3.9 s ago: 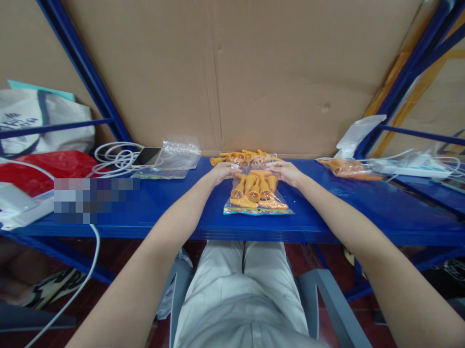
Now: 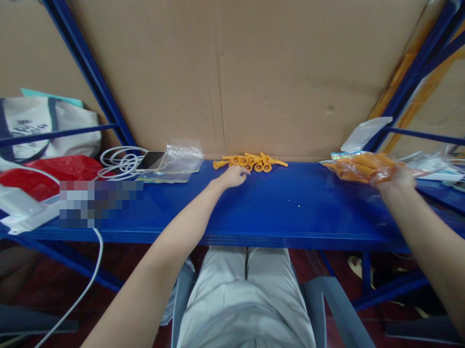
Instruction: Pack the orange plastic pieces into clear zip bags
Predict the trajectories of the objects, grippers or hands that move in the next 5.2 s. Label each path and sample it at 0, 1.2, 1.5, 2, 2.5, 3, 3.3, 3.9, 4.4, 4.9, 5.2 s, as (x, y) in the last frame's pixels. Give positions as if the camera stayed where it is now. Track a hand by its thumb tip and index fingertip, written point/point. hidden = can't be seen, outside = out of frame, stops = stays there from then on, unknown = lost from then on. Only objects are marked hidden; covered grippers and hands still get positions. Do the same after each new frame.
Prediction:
clear zip bag with colorful header: (177, 164) (177, 164) (177, 164) (177, 164) (177, 164) (177, 163) (181, 154) (239, 153) (255, 172) stops
left hand: (243, 176)/(250, 175) (246, 179)/(253, 179) (245, 179)/(253, 180) (244, 179)/(252, 180) (217, 165)/(207, 159) (209, 173)/(199, 168) (209, 165)/(198, 153) (238, 168)/(247, 169) (238, 176)/(242, 182) (236, 181)/(243, 184) (236, 181)/(244, 184)

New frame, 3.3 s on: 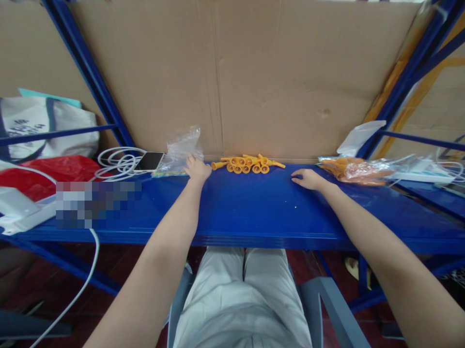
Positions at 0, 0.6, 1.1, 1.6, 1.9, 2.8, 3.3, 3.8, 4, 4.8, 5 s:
clear zip bag with colorful header: (179, 155) (237, 154) (252, 174) (252, 175) (252, 175) (251, 174) (252, 174) (252, 173) (251, 174) (235, 175) (229, 172)
left hand: (207, 166)/(197, 154) (235, 169)/(245, 170) (236, 177)/(240, 183) (234, 182)/(241, 185) (233, 182)/(241, 185) (235, 182)/(242, 185) (234, 181)/(242, 185) (234, 182)/(241, 184) (234, 182)/(241, 184) (254, 183)/(266, 178) (253, 180)/(261, 175)
right hand: (294, 178)/(288, 177) (294, 179)/(288, 178) (293, 179)/(288, 178) (289, 173)/(283, 161) (272, 174)/(264, 167) (268, 186)/(264, 185) (259, 191)/(253, 185) (265, 184)/(263, 182) (266, 177)/(264, 177) (263, 163)/(262, 160) (263, 164)/(262, 161)

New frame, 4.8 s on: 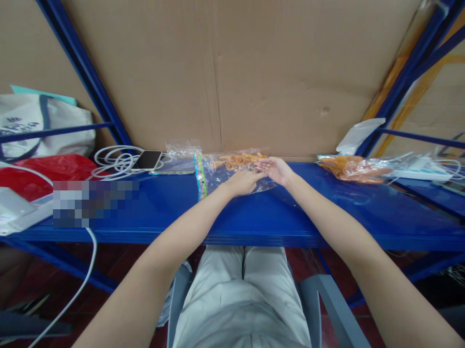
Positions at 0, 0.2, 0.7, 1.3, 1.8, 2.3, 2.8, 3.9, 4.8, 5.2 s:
clear zip bag with colorful header: (234, 174) (228, 171) (243, 177) (246, 178) (245, 178) (244, 177) (243, 177) (234, 178) stops
left hand: (253, 181)/(265, 177) (252, 178)/(261, 174) (262, 183)/(272, 183) (260, 181)/(268, 176) (253, 171)/(260, 163) (262, 181)/(270, 178) (257, 173)/(263, 166) (250, 175)/(254, 173) (250, 176)/(254, 179) (250, 177)/(254, 180)
right hand: (263, 161)/(261, 158) (262, 162)/(261, 160) (256, 175)/(245, 169) (253, 162)/(242, 168) (253, 166)/(243, 170) (244, 167)/(237, 169) (247, 164)/(236, 164) (283, 167)/(280, 154) (276, 167)/(271, 161) (270, 162)/(267, 165)

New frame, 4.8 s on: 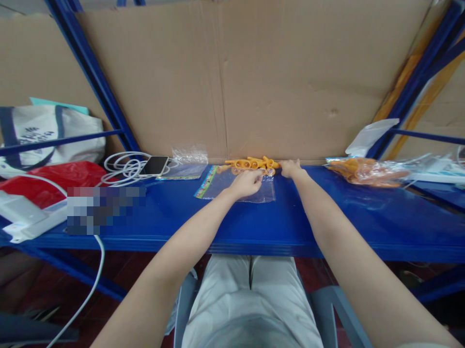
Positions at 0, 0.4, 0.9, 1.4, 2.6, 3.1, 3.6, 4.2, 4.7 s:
clear zip bag with colorful header: (238, 184) (237, 184) (237, 184) (237, 185) (251, 176) (268, 182) (271, 184) (267, 184) (244, 181)
pair of orange plastic horn pieces: (277, 165) (277, 165) (284, 155) (278, 180) (256, 180) (254, 182) (252, 185) (248, 189) (234, 187)
left hand: (257, 181)/(261, 184) (256, 182)/(261, 185) (257, 181)/(261, 185) (257, 181)/(261, 184) (227, 161)/(219, 144) unknown
right hand: (283, 170)/(277, 165) (277, 166)/(273, 169) (280, 157)/(279, 154) (286, 183)/(283, 180) (263, 183)/(254, 172) (262, 185)/(255, 182) (258, 190)/(252, 186) (259, 191)/(253, 187) (272, 172)/(268, 174)

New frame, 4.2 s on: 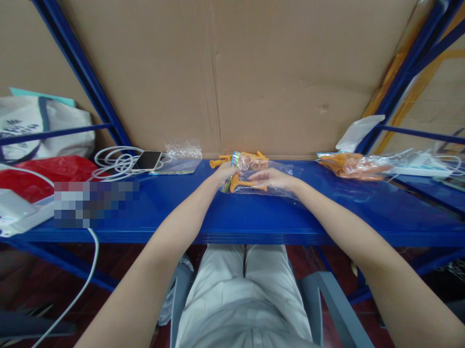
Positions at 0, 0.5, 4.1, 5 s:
clear zip bag with colorful header: (259, 178) (238, 176) (259, 182) (258, 183)
pair of orange plastic horn pieces: (241, 184) (228, 181) (228, 181) (247, 189)
left hand: (241, 173)/(243, 171) (223, 168)/(212, 152) (239, 155)/(252, 161) (250, 178)/(252, 171)
right hand: (252, 185)/(246, 182) (264, 167)/(261, 169) (261, 177)/(259, 175) (260, 186)/(259, 185)

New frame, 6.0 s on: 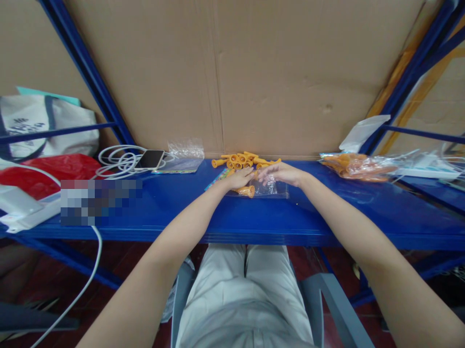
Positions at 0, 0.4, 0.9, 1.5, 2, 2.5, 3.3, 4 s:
pair of orange plastic horn pieces: (270, 162) (270, 162) (270, 162) (273, 165) (274, 162) (284, 162) (300, 158) (275, 165)
right hand: (262, 179)/(259, 178) (285, 161)/(280, 156) (275, 166)/(272, 164) (281, 170)/(275, 162) (276, 168)/(273, 166) (294, 168)/(290, 163) (306, 151)/(303, 147) (283, 162)/(280, 158)

